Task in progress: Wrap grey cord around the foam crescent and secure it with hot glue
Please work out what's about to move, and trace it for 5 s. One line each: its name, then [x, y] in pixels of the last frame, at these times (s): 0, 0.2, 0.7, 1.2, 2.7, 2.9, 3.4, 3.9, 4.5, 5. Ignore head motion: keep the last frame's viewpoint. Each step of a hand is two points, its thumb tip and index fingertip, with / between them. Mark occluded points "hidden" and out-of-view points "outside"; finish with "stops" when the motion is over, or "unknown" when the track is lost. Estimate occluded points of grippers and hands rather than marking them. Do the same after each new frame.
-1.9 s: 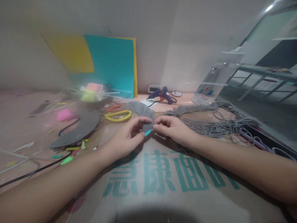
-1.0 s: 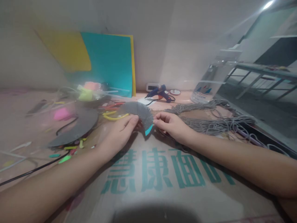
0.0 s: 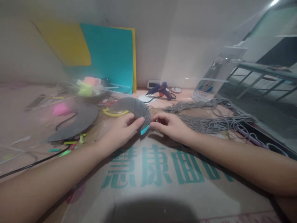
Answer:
cord-wrapped teal foam crescent: [141, 108] [141, 109] [144, 107] [145, 106] [147, 106] stops
grey cord: [152, 121] [152, 120] [153, 120] [153, 120] [148, 121] [139, 116] stops
left hand: [145, 118]/[132, 128] [145, 119]/[132, 129] [145, 119]/[137, 128] [146, 129]/[145, 119] [145, 122]/[144, 119] [136, 113]/[137, 112] [138, 115]/[136, 111] [136, 115]/[137, 114] [137, 116]/[136, 110] [138, 118]/[138, 116]

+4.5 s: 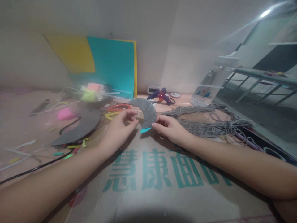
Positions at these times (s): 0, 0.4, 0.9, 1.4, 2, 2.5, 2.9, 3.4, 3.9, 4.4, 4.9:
cord-wrapped teal foam crescent: [148, 110] [148, 110] [148, 111] [148, 111] [148, 111] [145, 110] [144, 111] [145, 112] [145, 112] [143, 112] [142, 112]
grey cord: [140, 118] [140, 120] [141, 122] [140, 122] [140, 122] [149, 127] [153, 126] [153, 125] [152, 126] [152, 126] [153, 124]
left hand: [137, 121]/[136, 115] [139, 122]/[139, 120] [139, 122]/[138, 119] unknown

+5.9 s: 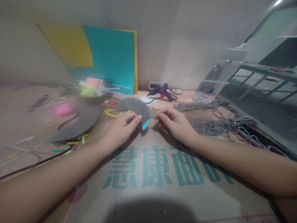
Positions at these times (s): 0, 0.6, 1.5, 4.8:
grey cord: [155, 116] [154, 119] [156, 120] [164, 134]
right hand: [158, 114]/[158, 118] [159, 111]/[158, 120] [162, 121]/[157, 121] unknown

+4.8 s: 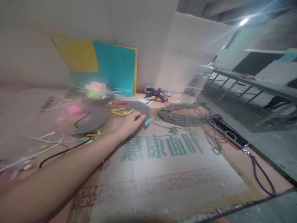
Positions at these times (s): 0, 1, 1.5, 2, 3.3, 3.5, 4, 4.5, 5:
grey cord: [160, 126] [160, 126] [151, 115] [151, 115] [142, 115] stops
left hand: [145, 116]/[141, 123] [144, 114]/[140, 122] [144, 114]/[140, 121] [145, 115]/[141, 120] [142, 116]/[141, 115] [142, 117]/[141, 116] [141, 116]/[141, 115] [140, 116]/[141, 115] [140, 113]/[140, 113]

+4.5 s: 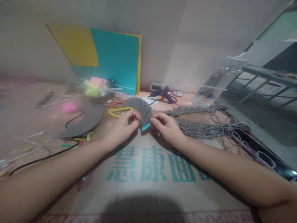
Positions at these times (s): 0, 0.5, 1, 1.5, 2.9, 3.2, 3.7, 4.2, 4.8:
cord-wrapped teal foam crescent: [145, 108] [145, 106] [146, 106] [144, 107] [146, 111] [147, 114] [140, 116] stops
grey cord: [140, 120] [140, 119] [146, 125] [151, 123] [156, 130] [156, 130] [153, 122] [151, 115] [147, 122]
left hand: [138, 121]/[139, 120] [138, 117]/[139, 117] [141, 117]/[140, 118] [141, 116]/[138, 120] [144, 119]/[141, 125] [142, 115]/[141, 122] [145, 121]/[144, 119] [139, 112]/[145, 114] [138, 110]/[146, 112]
right hand: [151, 119]/[151, 123] [149, 121]/[150, 126] [147, 125]/[150, 130] [150, 119]/[148, 126] [152, 116]/[151, 119] [152, 115]/[155, 122] [144, 130]/[144, 124] [155, 117]/[151, 116] [148, 124]/[146, 125]

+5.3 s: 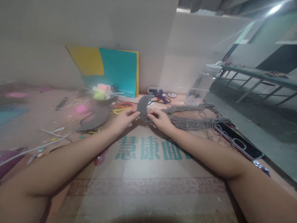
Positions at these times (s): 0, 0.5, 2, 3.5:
grey cord: [147, 116] [139, 118] [146, 120] [146, 117]

